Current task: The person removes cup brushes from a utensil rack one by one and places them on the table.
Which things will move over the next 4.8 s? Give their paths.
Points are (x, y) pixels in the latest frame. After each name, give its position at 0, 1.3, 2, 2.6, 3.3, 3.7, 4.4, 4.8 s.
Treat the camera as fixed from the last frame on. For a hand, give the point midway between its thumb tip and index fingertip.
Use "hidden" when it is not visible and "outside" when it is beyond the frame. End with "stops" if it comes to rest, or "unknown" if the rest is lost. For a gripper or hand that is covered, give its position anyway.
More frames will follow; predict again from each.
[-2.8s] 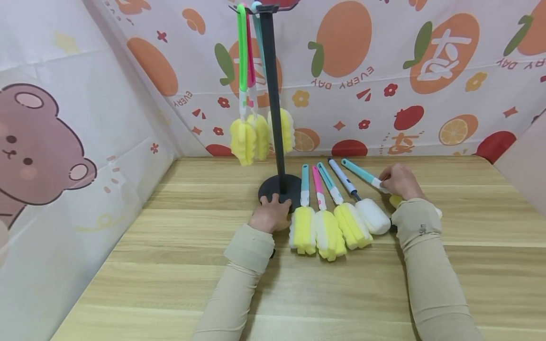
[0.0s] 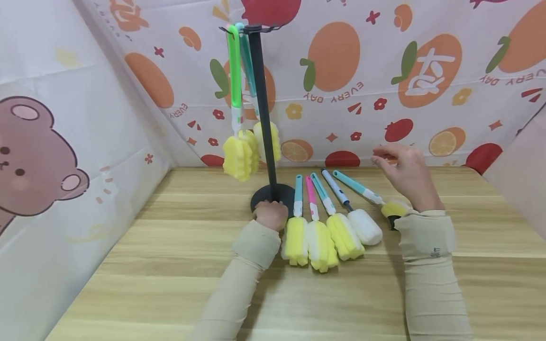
black utensil rack: (265, 123) (262, 123) (260, 124) (255, 123) stops
green-handled sponge brush: (236, 104) (247, 107) (267, 104) (278, 101) stops
pink-handled sponge brush: (242, 100) (236, 103) (247, 106) (261, 106) stops
teal-handled sponge brush: (253, 97) hidden (234, 101) (239, 105) stops
left hand: (267, 210) (266, 211) (266, 207) (264, 202) (260, 218) (261, 220) (261, 223) unknown
right hand: (361, 156) (361, 154) (362, 155) (363, 155) (361, 156) (356, 156) (343, 139) (336, 127)

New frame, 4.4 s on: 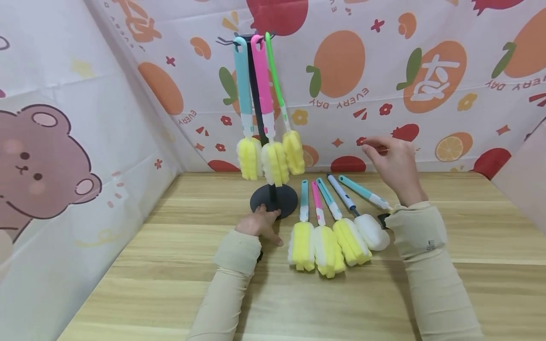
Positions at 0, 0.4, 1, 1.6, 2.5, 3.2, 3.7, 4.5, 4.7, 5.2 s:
green-handled sponge brush: (282, 106) (282, 106) (282, 106) (282, 106) (282, 106) (282, 105) (282, 106) (284, 107) (284, 107) (293, 100)
right hand: (349, 143) (341, 132) (326, 118) (303, 122) (281, 117) (267, 113) (264, 121) (266, 122) (266, 122) (276, 117)

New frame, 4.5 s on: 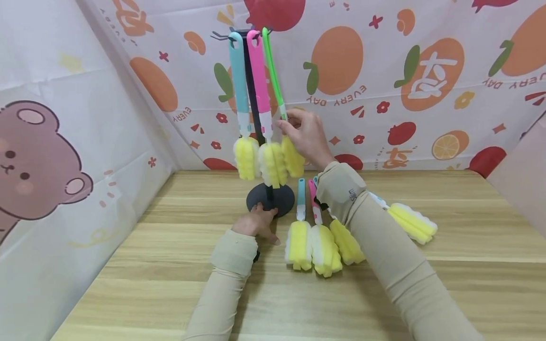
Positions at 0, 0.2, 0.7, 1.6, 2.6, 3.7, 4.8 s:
green-handled sponge brush: (281, 104) (280, 104) (290, 97) (304, 103) (320, 110) (337, 119) (345, 136)
right hand: (262, 120) (263, 120) (272, 115) (285, 119) (303, 123) (321, 132) (329, 146)

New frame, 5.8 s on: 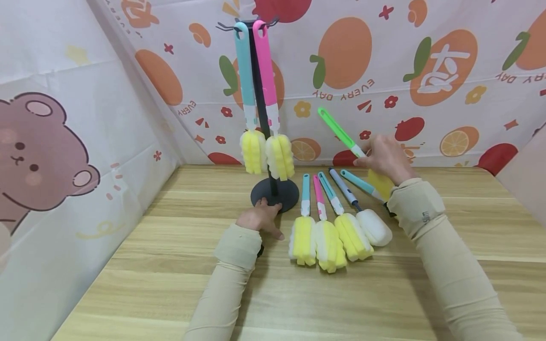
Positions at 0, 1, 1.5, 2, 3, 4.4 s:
green-handled sponge brush: (357, 150) (362, 159) (363, 167) (364, 174) (362, 186) (353, 188)
right hand: (344, 160) (353, 167) (352, 176) (352, 183) (351, 189) (341, 158)

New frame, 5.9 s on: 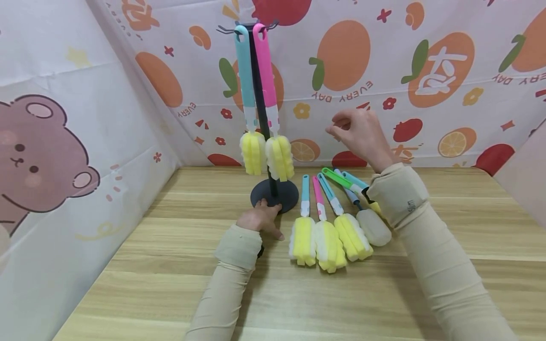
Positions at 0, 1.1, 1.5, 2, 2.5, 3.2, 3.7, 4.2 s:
right hand: (315, 125) (284, 119) (277, 118) (264, 115) (253, 115) (255, 117) (255, 118) (259, 113)

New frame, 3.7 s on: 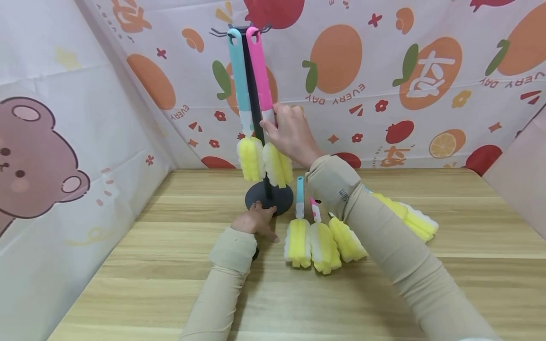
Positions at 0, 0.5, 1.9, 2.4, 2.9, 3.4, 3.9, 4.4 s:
pink-handled sponge brush: (266, 109) (271, 105) (307, 113) (320, 113) (328, 116) (335, 119) (342, 123) (345, 127)
right hand: (249, 120) (253, 116) (288, 116) (302, 114) (310, 117) (317, 119) (326, 124) (329, 129)

